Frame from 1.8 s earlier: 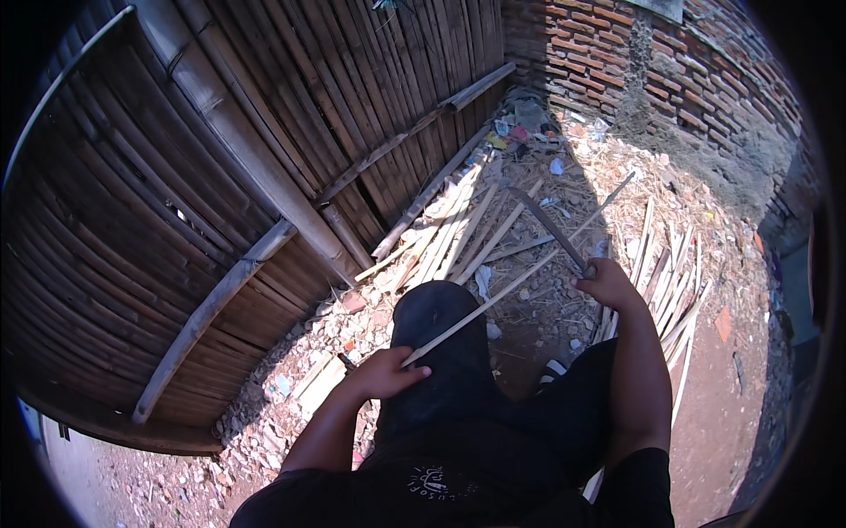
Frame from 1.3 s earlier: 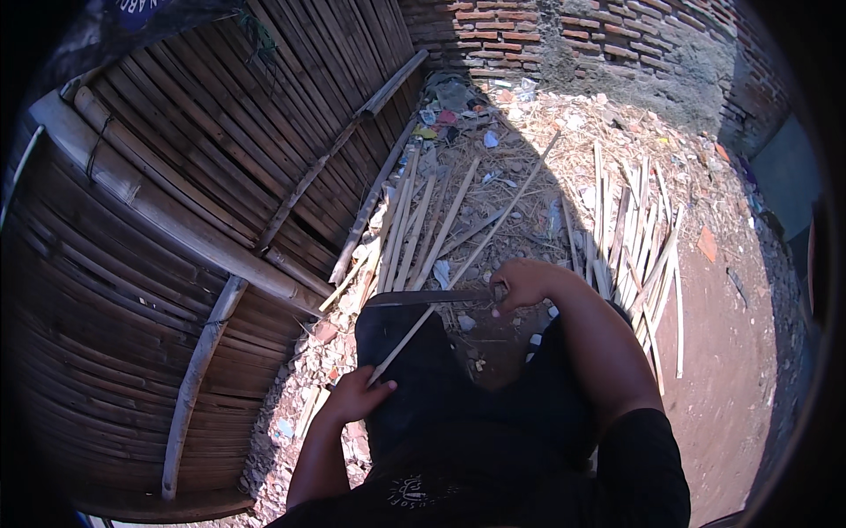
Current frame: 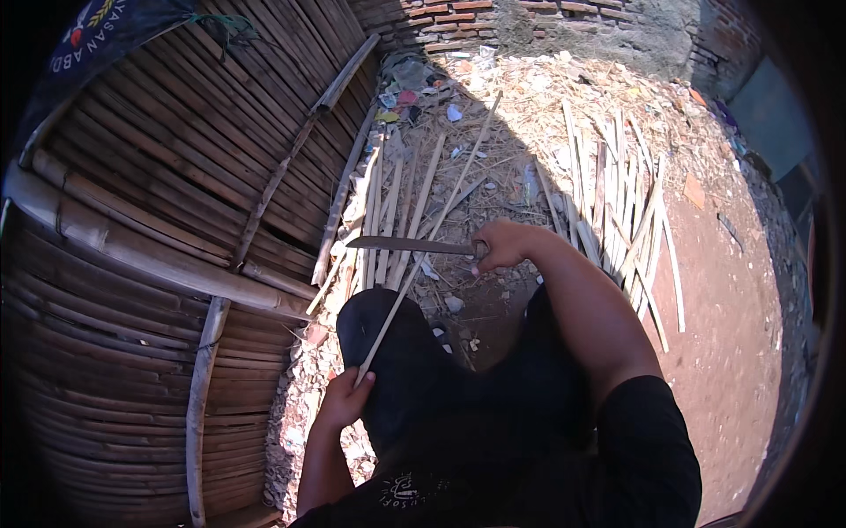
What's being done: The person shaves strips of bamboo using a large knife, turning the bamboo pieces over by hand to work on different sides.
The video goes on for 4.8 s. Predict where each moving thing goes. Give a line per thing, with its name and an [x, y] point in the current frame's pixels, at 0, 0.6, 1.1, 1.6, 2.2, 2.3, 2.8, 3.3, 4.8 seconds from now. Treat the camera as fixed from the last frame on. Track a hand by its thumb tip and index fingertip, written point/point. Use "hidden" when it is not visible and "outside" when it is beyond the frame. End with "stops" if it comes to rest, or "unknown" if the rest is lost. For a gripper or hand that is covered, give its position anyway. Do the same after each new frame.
large knife: [420, 246] [410, 282] [407, 300] [441, 212] [450, 195] [428, 231] [453, 192] [412, 267] [459, 189]
right hand: [477, 275]/[478, 253] [474, 292]/[469, 268] [469, 306]/[460, 280] [488, 252]/[495, 230] [491, 240]/[494, 219] [484, 262]/[482, 239] [490, 241]/[496, 219] [473, 281]/[468, 256] [495, 238]/[501, 214]

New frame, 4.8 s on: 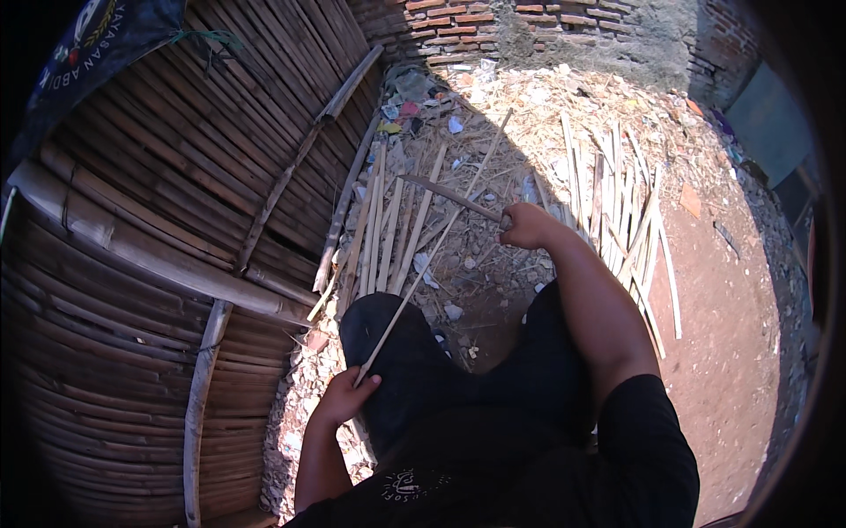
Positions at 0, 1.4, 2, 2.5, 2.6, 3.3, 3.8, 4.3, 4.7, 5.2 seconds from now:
large knife: [460, 199] [431, 239] [451, 208] [426, 233] [459, 198] [460, 196] [413, 268] [400, 315] [467, 200] [436, 219]
right hand: [494, 247]/[500, 223] [486, 272]/[485, 246] [488, 254]/[491, 229] [475, 271]/[478, 247] [487, 245]/[496, 225] [489, 245]/[498, 225] [471, 287]/[468, 265] [462, 314]/[454, 292] [490, 245]/[499, 222] [486, 264]/[486, 239]

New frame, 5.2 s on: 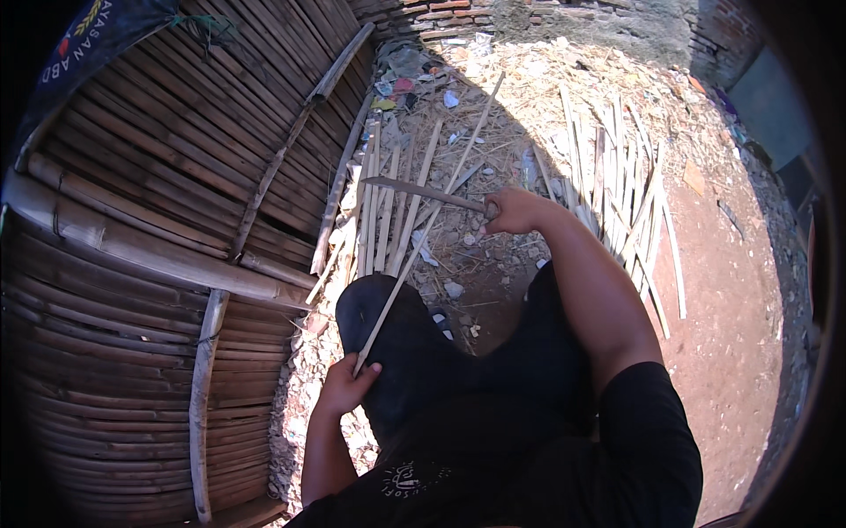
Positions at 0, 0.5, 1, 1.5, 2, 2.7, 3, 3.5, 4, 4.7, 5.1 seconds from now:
large knife: [434, 194] [396, 301] [424, 205] [480, 155] [407, 268] [407, 264] [462, 164] [434, 198] [402, 278] [403, 286] [469, 168]
right hand: [487, 240]/[486, 215] [460, 295]/[451, 271] [477, 243]/[478, 218] [498, 209]/[511, 189] [468, 274]/[461, 247] [469, 274]/[466, 249] [494, 216]/[505, 192] [486, 238]/[488, 212] [466, 285]/[458, 260] [468, 290]/[458, 262] [497, 215]/[507, 191]

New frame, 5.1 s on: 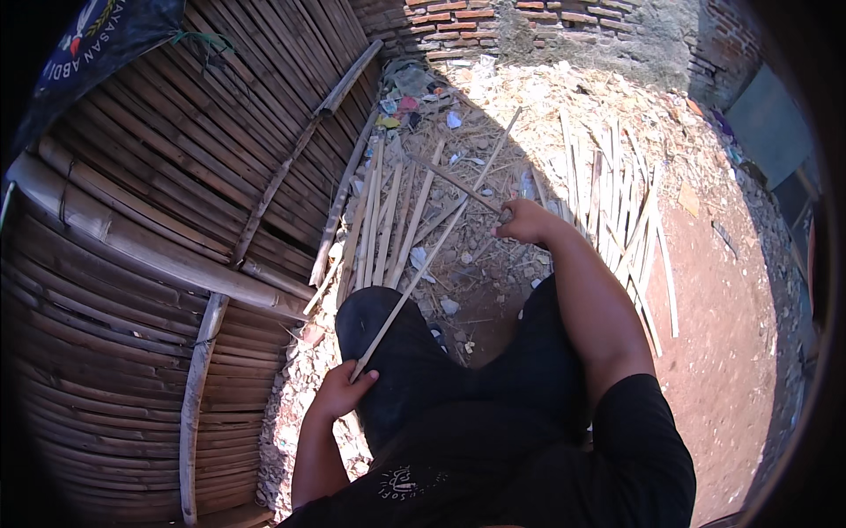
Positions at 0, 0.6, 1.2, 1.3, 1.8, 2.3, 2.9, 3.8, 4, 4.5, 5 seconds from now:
large knife: [467, 189] [444, 205] [431, 219] [469, 182] [398, 297] [400, 286] [450, 192] [397, 312] [422, 233] [395, 314] [426, 217]
right hand: [492, 235]/[502, 212] [483, 252]/[489, 230] [478, 259]/[484, 235] [492, 232]/[506, 210] [463, 300]/[456, 277] [463, 300]/[458, 276] [488, 243]/[493, 219] [458, 312]/[451, 288] [476, 268]/[476, 245] [456, 311]/[451, 285] [476, 260]/[480, 236]

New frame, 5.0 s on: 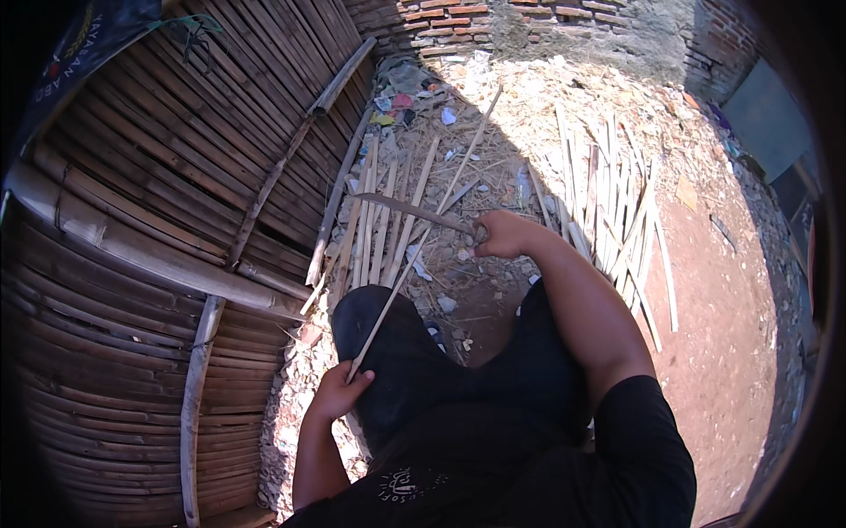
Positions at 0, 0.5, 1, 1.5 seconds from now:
large knife: [423, 214] [465, 172] [400, 287] [401, 269]
right hand: [474, 257]/[478, 233] [489, 227]/[501, 209] [461, 293]/[456, 269] [463, 288]/[457, 263]

